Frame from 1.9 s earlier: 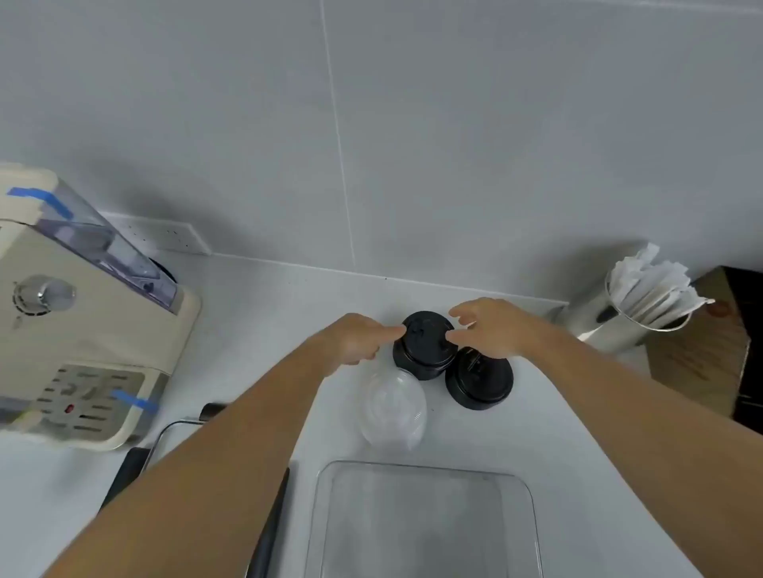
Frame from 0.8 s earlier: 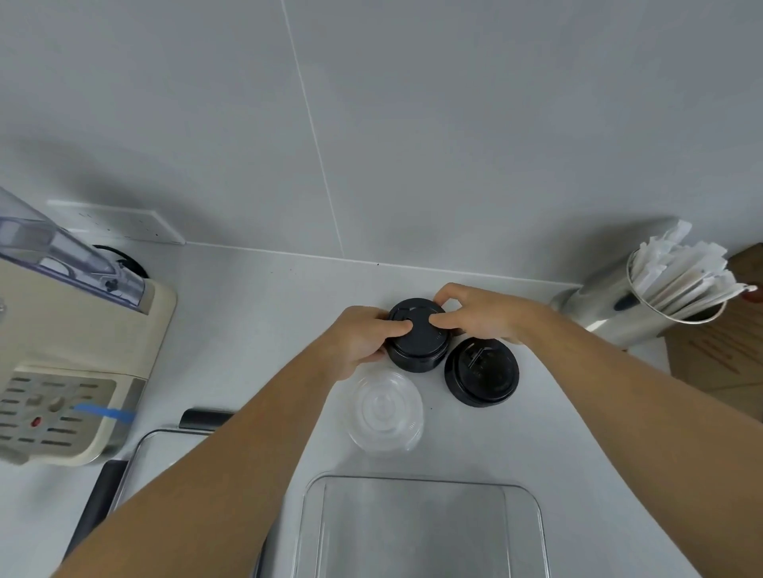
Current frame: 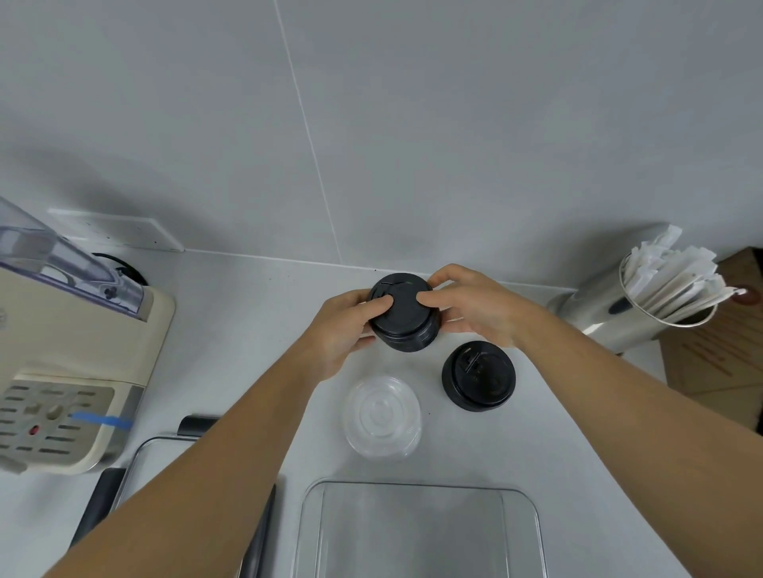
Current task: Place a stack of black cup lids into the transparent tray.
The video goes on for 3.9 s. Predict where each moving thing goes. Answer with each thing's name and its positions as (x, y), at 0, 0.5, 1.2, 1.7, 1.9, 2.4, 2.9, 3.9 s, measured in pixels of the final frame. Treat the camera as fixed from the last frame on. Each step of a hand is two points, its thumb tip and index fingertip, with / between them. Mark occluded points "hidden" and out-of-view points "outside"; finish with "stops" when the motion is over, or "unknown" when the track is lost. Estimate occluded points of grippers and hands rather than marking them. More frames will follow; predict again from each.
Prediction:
stack of black cup lids: (404, 311) (409, 314) (436, 470) outside outside (449, 575) (461, 554) (487, 545)
left hand: (390, 301)/(395, 298) (387, 293)/(396, 293) (383, 449)/(405, 418) (396, 560)/(418, 535) outside/(422, 564) outside/(446, 555) (457, 573)/(453, 534) (487, 575)/(457, 509)
right hand: (417, 303)/(421, 292) (421, 297)/(417, 290) (494, 477)/(478, 422) outside/(493, 512) outside/(485, 539) outside/(473, 521) (495, 577)/(482, 530) (530, 570)/(539, 502)

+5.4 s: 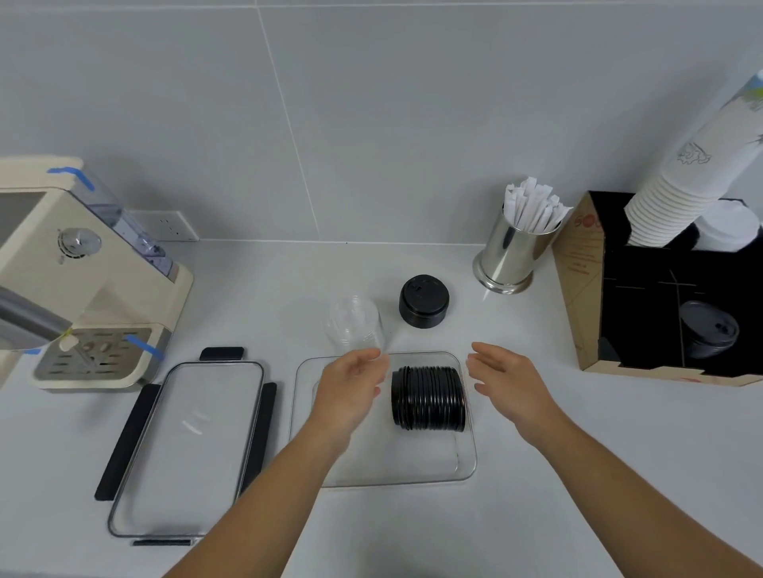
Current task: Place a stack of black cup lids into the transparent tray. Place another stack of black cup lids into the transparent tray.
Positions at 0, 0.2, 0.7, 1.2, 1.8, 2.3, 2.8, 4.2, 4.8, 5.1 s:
stack of black cup lids: (423, 301) (423, 301) (423, 301) (423, 301) (427, 297) (436, 285) (442, 282) (431, 405) (430, 440) (432, 446)
left hand: (384, 357)/(382, 352) (390, 331)/(391, 332) (417, 297)/(411, 305) (424, 296)/(417, 311) (421, 303)/(419, 316) (428, 290)/(432, 290) (433, 290)/(409, 279) (394, 440)/(390, 382) (398, 408)/(398, 391) (417, 419)/(415, 400)
right hand: (467, 361)/(471, 343) (469, 339)/(472, 327) (464, 301)/(466, 295) (446, 290)/(451, 285) (444, 294)/(441, 287) (450, 286)/(454, 282) (459, 290)/(466, 265) (453, 438)/(446, 381) (451, 470)/(439, 404) (451, 467)/(441, 405)

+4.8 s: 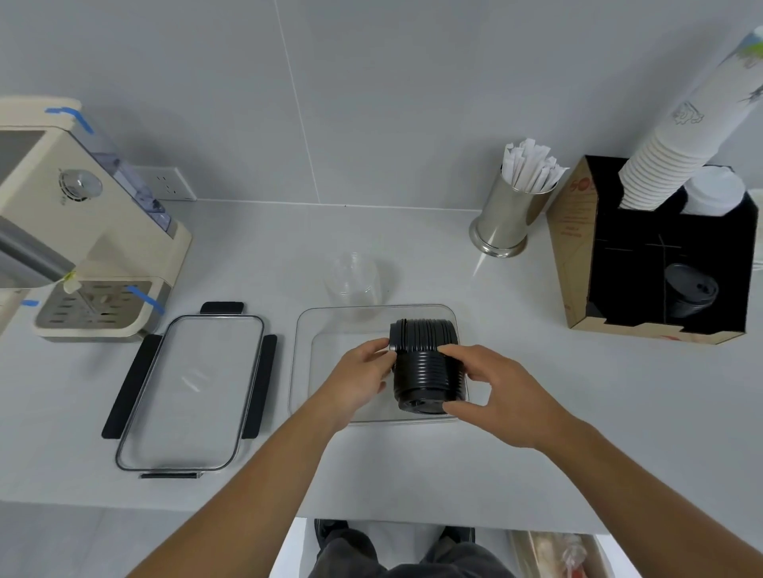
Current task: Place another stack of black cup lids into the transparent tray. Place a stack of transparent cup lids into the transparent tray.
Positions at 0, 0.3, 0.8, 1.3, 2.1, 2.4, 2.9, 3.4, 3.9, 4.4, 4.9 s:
left hand: (395, 353)/(395, 341) (413, 362)/(411, 346) (423, 392)/(407, 345) (421, 387)/(423, 369) (406, 358)/(405, 351) (386, 347)/(377, 338) (321, 295)/(325, 294) (307, 272)/(308, 276) (335, 273)/(338, 287) (339, 280)/(346, 286) (333, 273)/(339, 275)
right hand: (445, 405)/(435, 346) (444, 405)/(437, 350) (443, 399)/(450, 348) (442, 386)/(460, 344) (448, 368)/(465, 333) (456, 344)/(467, 318) (437, 284)/(440, 267) (393, 250)/(396, 243) (363, 266)/(366, 263) (364, 277)/(363, 280) (360, 264)/(361, 264)

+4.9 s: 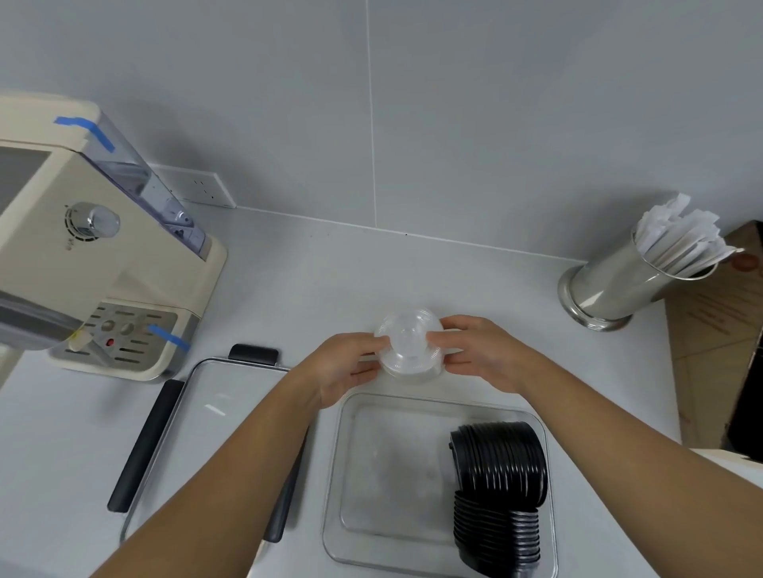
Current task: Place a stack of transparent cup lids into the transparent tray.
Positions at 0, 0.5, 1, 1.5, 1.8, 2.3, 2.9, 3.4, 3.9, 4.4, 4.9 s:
stack of transparent cup lids: (409, 343) (407, 339) (396, 393) (389, 449) (388, 471) (393, 476) (383, 472) (382, 454) (381, 433) (383, 432) (380, 443)
left hand: (390, 344)/(396, 346) (384, 339)/(389, 340) (370, 403)/(379, 388) (361, 438)/(366, 423) (371, 454)/(372, 428) (383, 456)/(393, 452) (358, 452)/(360, 460) (346, 450)/(338, 406) (334, 456)/(338, 412) (341, 454)/(339, 411) (351, 471)/(349, 423)
right hand: (425, 339)/(424, 332) (427, 338)/(425, 324) (415, 395)/(412, 377) (385, 474)/(403, 423) (377, 499)/(398, 452) (382, 504)/(397, 460) (371, 490)/(389, 459) (381, 480)/(387, 458) (381, 455)/(387, 440) (383, 472)/(386, 455) (383, 498)/(387, 490)

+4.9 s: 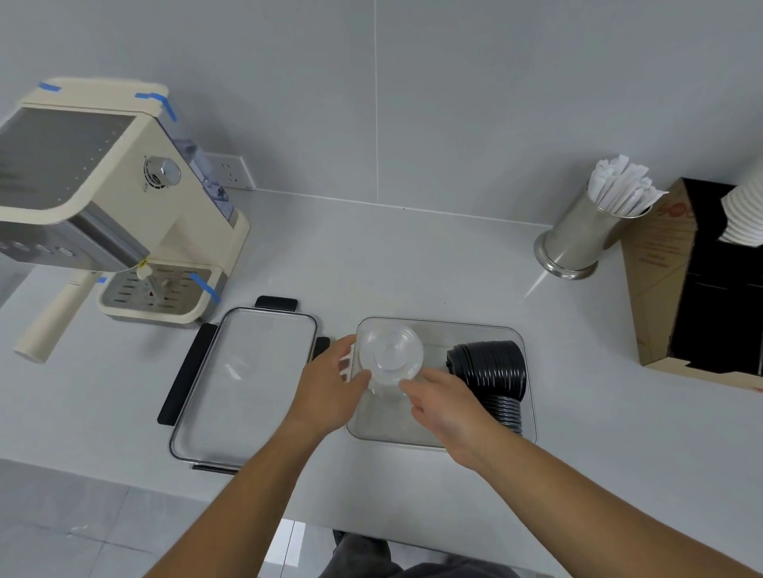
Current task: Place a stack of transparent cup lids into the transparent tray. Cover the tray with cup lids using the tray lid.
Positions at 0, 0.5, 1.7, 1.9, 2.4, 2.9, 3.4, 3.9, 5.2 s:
left hand: (367, 370)/(364, 336) (456, 390)/(462, 379) (476, 398)/(476, 354) (476, 395)/(472, 354) (471, 387)/(463, 354) (444, 378)/(444, 358) (274, 363)/(284, 358) (140, 386)/(151, 382) (182, 379)/(188, 370)
right hand: (395, 385)/(398, 382) (502, 368)/(497, 335) (505, 389)/(500, 360) (505, 387)/(500, 359) (503, 381)/(498, 352) (495, 353)/(489, 324) (410, 319)/(402, 317) (274, 390)/(272, 383) (293, 418)/(291, 415)

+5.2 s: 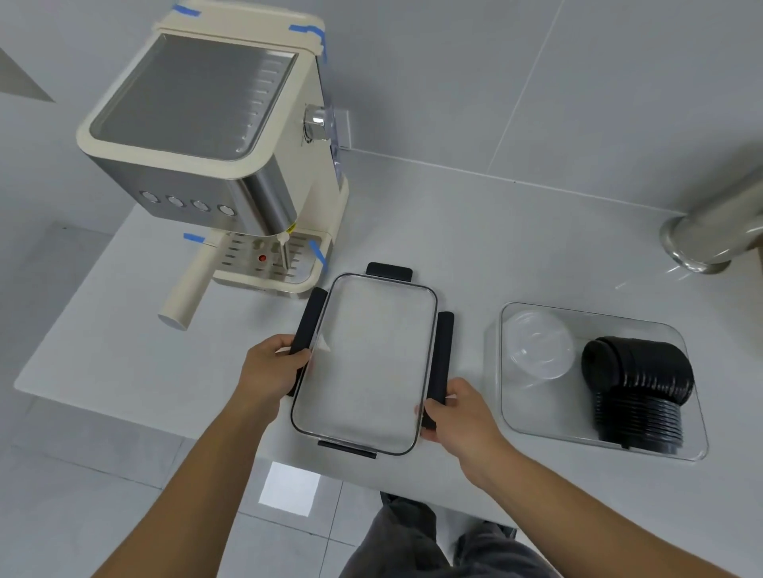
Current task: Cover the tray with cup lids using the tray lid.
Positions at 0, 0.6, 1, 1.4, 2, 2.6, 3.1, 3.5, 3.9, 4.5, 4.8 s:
clear tray lid with black latches: (366, 362) (412, 344) (501, 326) (580, 338) (656, 386) (646, 343) (611, 369) (603, 377) stops
left hand: (307, 353)/(311, 344) (339, 351)/(340, 345) (412, 344)/(410, 335) (465, 293)/(468, 295) (555, 274)/(564, 295) (532, 288)/(543, 304) (507, 328)/(504, 336) (503, 342)/(493, 363) (498, 346)/(484, 372) (500, 354)/(492, 369) (504, 355)/(509, 363)
right hand: (429, 403)/(428, 400) (479, 377)/(489, 357) (590, 350)/(597, 330) (694, 349)/(680, 331) outside/(760, 341) outside/(754, 344) (728, 374)/(720, 351) (708, 380)/(703, 352) (700, 372)/(706, 348) (698, 376)/(703, 351) (698, 375)/(696, 349)

